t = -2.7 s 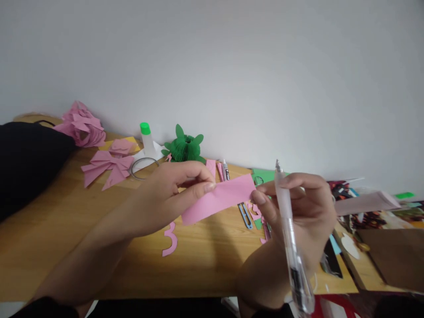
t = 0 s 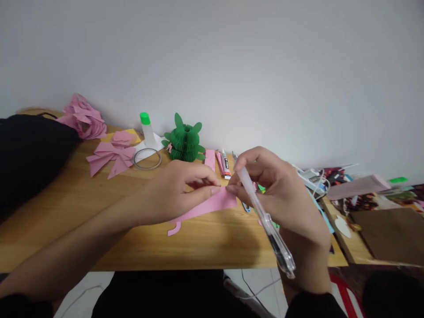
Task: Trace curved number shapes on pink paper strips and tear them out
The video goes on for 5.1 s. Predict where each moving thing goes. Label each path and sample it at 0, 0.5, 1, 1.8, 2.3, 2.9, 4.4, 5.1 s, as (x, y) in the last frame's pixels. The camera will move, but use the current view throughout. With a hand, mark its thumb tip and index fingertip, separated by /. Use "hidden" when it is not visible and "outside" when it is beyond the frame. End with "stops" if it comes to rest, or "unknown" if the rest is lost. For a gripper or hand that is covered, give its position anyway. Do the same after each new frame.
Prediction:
clear gel pen: (264, 217) (280, 212) (282, 209) (302, 208) (243, 211) (250, 216) (211, 226) (219, 232)
pink paper strip: (212, 203) (216, 200) (219, 199) (229, 194) (220, 197) (223, 205) (203, 214) (203, 212)
pink paper number 3 cutout: (177, 225) (177, 225) (177, 225) (177, 225) (177, 225) (177, 225) (167, 252) (199, 213)
left hand: (216, 187)/(214, 200) (199, 190)/(196, 203) (209, 197)/(200, 203) (196, 183)/(198, 196) (206, 187)/(201, 206) (203, 188)/(191, 205) (153, 270)/(171, 266) (193, 236)/(199, 223)
right hand: (230, 190)/(239, 174) (239, 187)/(252, 172) (240, 188)/(252, 171) (259, 185)/(273, 170) (213, 192)/(222, 176) (221, 194)/(222, 182) (207, 217)/(207, 207) (211, 216)/(208, 211)

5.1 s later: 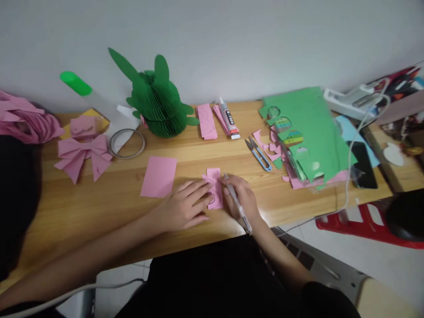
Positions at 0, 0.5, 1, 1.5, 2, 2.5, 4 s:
pink paper strip: (215, 188) (214, 188) (214, 187) (214, 186) (214, 188) (206, 209) (215, 189)
pink paper number 3 cutout: (210, 189) (213, 189) (214, 188) (214, 188) (214, 194) (203, 213) (215, 190)
left hand: (210, 215)/(213, 199) (206, 220)/(213, 198) (207, 220)/(214, 198) (207, 219)/(215, 198) (204, 230)/(210, 211) (193, 253)/(202, 231) (203, 223)/(214, 202)
right hand: (225, 189)/(219, 184) (225, 189)/(221, 184) (226, 188)/(222, 183) (227, 186)/(225, 179) (227, 186)/(223, 180) (227, 191)/(225, 183) (223, 200)/(218, 184)

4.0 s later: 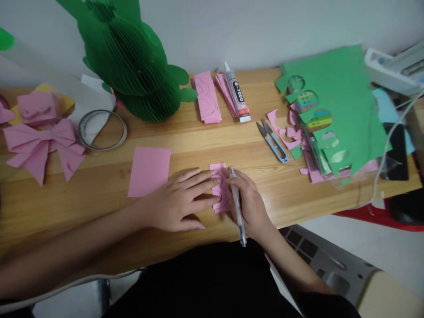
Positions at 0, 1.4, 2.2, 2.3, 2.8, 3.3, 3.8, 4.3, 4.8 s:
clear gel pen: (238, 208) (235, 204) (235, 205) (236, 204) (235, 204) (235, 203) (235, 203) (234, 203) (231, 202)
pink paper square: (149, 171) (149, 171) (149, 171) (149, 171) (149, 171) (149, 171) (149, 171) (149, 171) (152, 180)
left hand: (206, 226)/(218, 201) (205, 224)/(219, 203) (207, 225)/(220, 203) (207, 225)/(220, 203) (207, 224)/(221, 202) (209, 222)/(217, 189) (208, 220)/(217, 190) (208, 220)/(217, 191) (218, 200)/(216, 194)

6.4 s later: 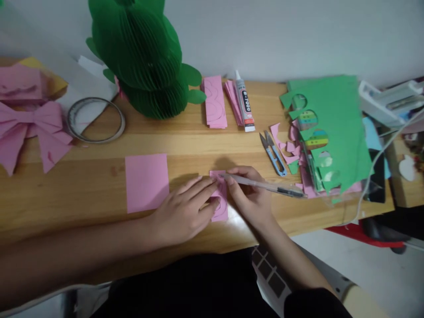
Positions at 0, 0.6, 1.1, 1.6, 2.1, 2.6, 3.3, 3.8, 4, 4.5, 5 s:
clear gel pen: (262, 185) (260, 192) (261, 196) (258, 196) (251, 187) (250, 186) (261, 194) (262, 193) (261, 193) (263, 200) (265, 204)
right hand: (228, 179)/(228, 174) (224, 183)/(223, 182) (222, 183)/(221, 181) (222, 182)/(220, 179) (218, 180)/(214, 174) (218, 180)/(214, 174) (222, 184)/(221, 183) (225, 186)/(225, 185) (224, 186)/(224, 183) (227, 190)/(226, 188) (228, 192)/(227, 190)

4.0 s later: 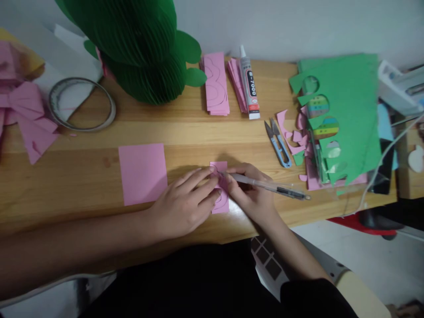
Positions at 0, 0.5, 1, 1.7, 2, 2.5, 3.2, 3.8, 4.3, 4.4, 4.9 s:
clear gel pen: (265, 185) (267, 193) (269, 197) (270, 202) (269, 204) (271, 198) (269, 198) (268, 197) (268, 200) stops
right hand: (226, 177)/(225, 175) (229, 182)/(228, 180) (230, 184)/(229, 182) (229, 190)/(229, 187) (228, 192)/(227, 191) (229, 188)/(229, 188) (231, 185)/(230, 181) stops

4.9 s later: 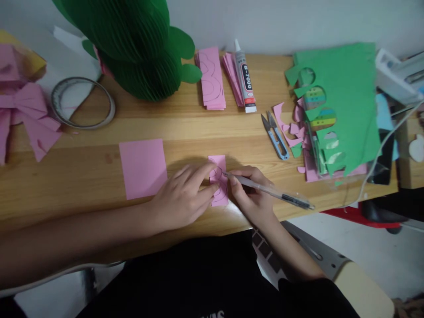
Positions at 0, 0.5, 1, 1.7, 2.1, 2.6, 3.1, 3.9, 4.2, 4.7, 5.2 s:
clear gel pen: (268, 191) (261, 189) (251, 183) (262, 187) (261, 189) (257, 188) (269, 188) (259, 188) (263, 193) (264, 196) (265, 192)
right hand: (230, 179)/(229, 176) (223, 180)/(221, 176) (218, 175)/(213, 170) (223, 179)/(222, 179) (221, 181)/(220, 181) (219, 182)/(216, 181) (230, 179)/(231, 176) (227, 175)/(225, 174) (228, 179)/(227, 179) (225, 185)/(223, 185) (227, 185)/(224, 182)

